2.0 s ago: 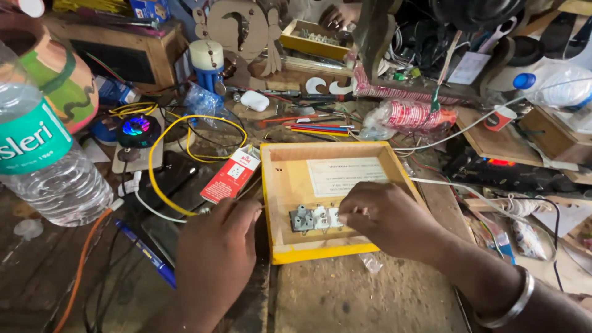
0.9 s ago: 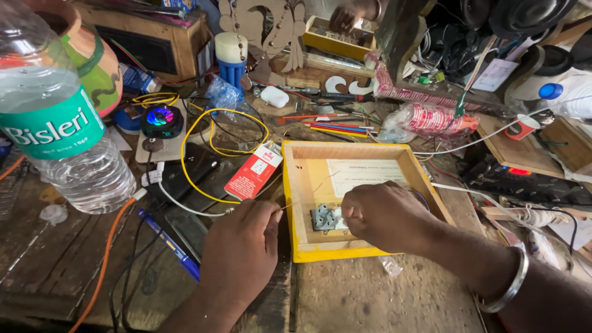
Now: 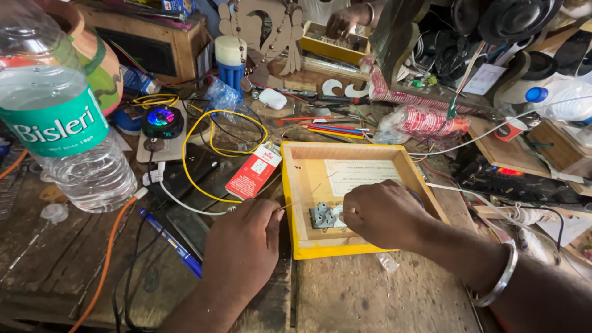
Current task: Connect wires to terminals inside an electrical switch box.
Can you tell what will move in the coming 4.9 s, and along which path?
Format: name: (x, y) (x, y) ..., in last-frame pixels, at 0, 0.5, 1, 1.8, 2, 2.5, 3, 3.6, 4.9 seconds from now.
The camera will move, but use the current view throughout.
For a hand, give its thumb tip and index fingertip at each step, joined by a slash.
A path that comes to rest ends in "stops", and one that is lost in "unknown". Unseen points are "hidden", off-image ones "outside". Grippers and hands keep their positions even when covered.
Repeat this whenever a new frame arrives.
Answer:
right hand: (348, 218)/(350, 216) (347, 217)/(348, 214) (351, 216)/(349, 215) (351, 218)/(350, 215) (348, 217)/(350, 214) (348, 220)/(350, 216) (349, 219)/(345, 213) (352, 217)/(354, 211) (361, 220)/(366, 218)

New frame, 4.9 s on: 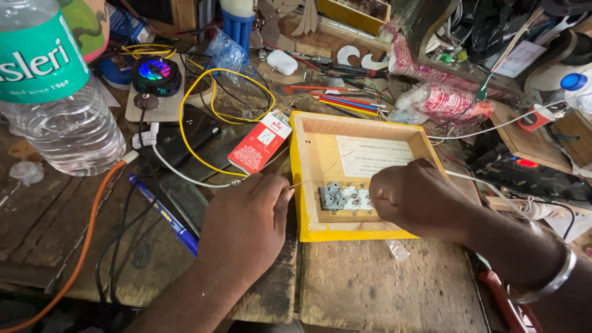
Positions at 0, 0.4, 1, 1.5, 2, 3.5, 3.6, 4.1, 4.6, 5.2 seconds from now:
right hand: (375, 202)/(379, 200) (372, 201)/(377, 195) (389, 196)/(391, 191) (389, 202)/(390, 199) (388, 203)/(391, 199) (391, 203)/(390, 197) (387, 204)/(390, 199) (404, 200)/(408, 196) (405, 207)/(407, 202) (402, 204)/(406, 200)

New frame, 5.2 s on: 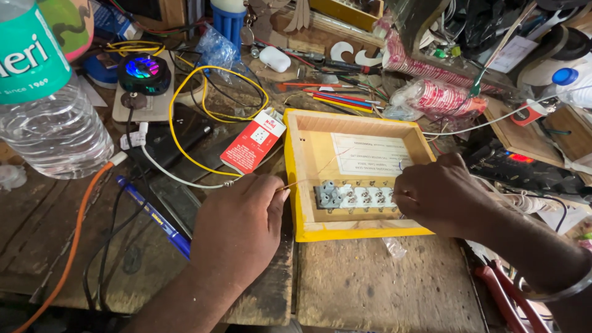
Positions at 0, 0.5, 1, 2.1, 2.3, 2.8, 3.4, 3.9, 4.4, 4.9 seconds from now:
right hand: (397, 199)/(400, 195) (394, 201)/(399, 196) (402, 199)/(405, 196) (411, 202)/(411, 199) (408, 199)/(411, 195) (408, 202)/(409, 192) (410, 202)/(409, 192) (408, 204)/(409, 192) (409, 205)/(410, 193) (410, 200)/(410, 188)

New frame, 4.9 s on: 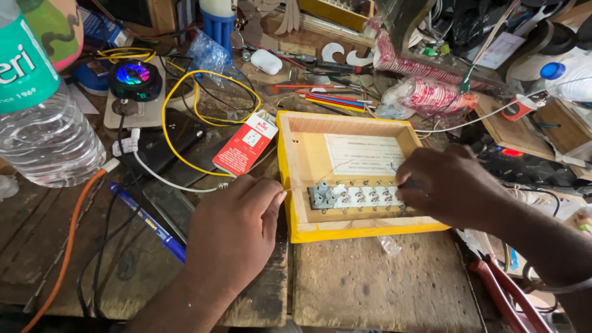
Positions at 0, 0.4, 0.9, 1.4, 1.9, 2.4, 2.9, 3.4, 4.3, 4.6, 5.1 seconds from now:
left hand: (281, 199)/(276, 194) (287, 206)/(286, 198) (277, 210)/(288, 193) (264, 194)/(268, 177) (264, 197)/(270, 181) (269, 194)/(272, 182) (272, 195)/(272, 183) (273, 186)/(285, 172) (300, 160)/(299, 154) (301, 157)/(300, 151) (306, 176)/(317, 155)
right hand: (403, 198)/(403, 186) (379, 189)/(372, 168) (349, 195)/(347, 186) (336, 190)/(335, 184) (332, 194)/(331, 188) (331, 196)/(330, 189) (331, 196)/(330, 190) (330, 196)/(329, 193) (350, 197)/(345, 194) (343, 203)/(341, 198) (339, 197)/(339, 194)

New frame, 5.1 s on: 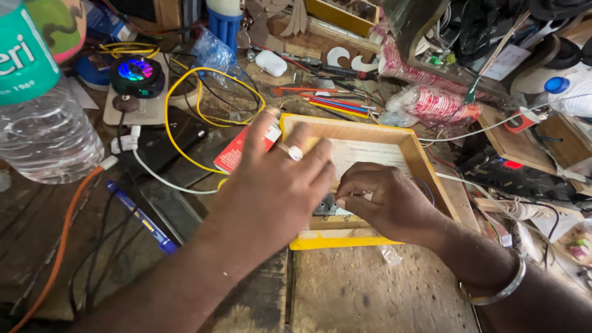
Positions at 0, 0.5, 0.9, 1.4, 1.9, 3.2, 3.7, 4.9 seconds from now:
left hand: (313, 183)/(324, 162) (317, 197)/(325, 194) (321, 196)/(326, 186) (327, 201)/(334, 189) (327, 200)/(333, 191) (328, 206)/(333, 197) (331, 209)/(336, 198) (332, 208)/(337, 201)
right hand: (343, 204)/(343, 201) (350, 199)/(349, 196) (357, 200)/(371, 183) (373, 186)/(374, 207) (375, 201)/(387, 186) (392, 191)/(394, 188) (365, 206)/(377, 200) (362, 211)/(377, 206)

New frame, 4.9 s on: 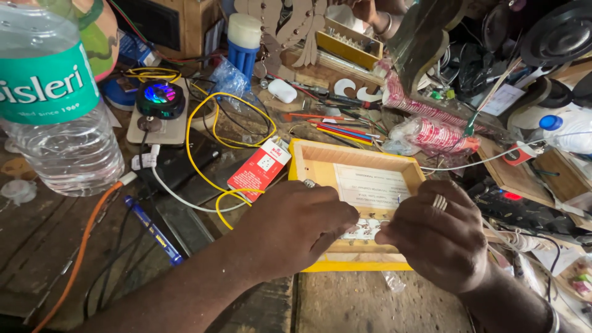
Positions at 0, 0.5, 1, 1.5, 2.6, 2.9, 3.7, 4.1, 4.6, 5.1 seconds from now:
left hand: (343, 233)/(348, 226) (343, 234)/(348, 224) (341, 234)/(349, 225) (344, 234)/(348, 225) (341, 232)/(346, 223) (345, 228)/(342, 222) (331, 222)/(332, 214) (338, 223)/(335, 216) (326, 223)/(326, 211) (314, 221)/(317, 208)
right hand: (371, 236)/(386, 232) (384, 224)/(397, 235) (367, 250)/(392, 220) (385, 225)/(396, 230) (376, 240)/(389, 230) (395, 236)/(409, 240) (428, 206)/(425, 246) (411, 225)/(407, 213) (387, 217)/(389, 215) (364, 221)/(365, 217)

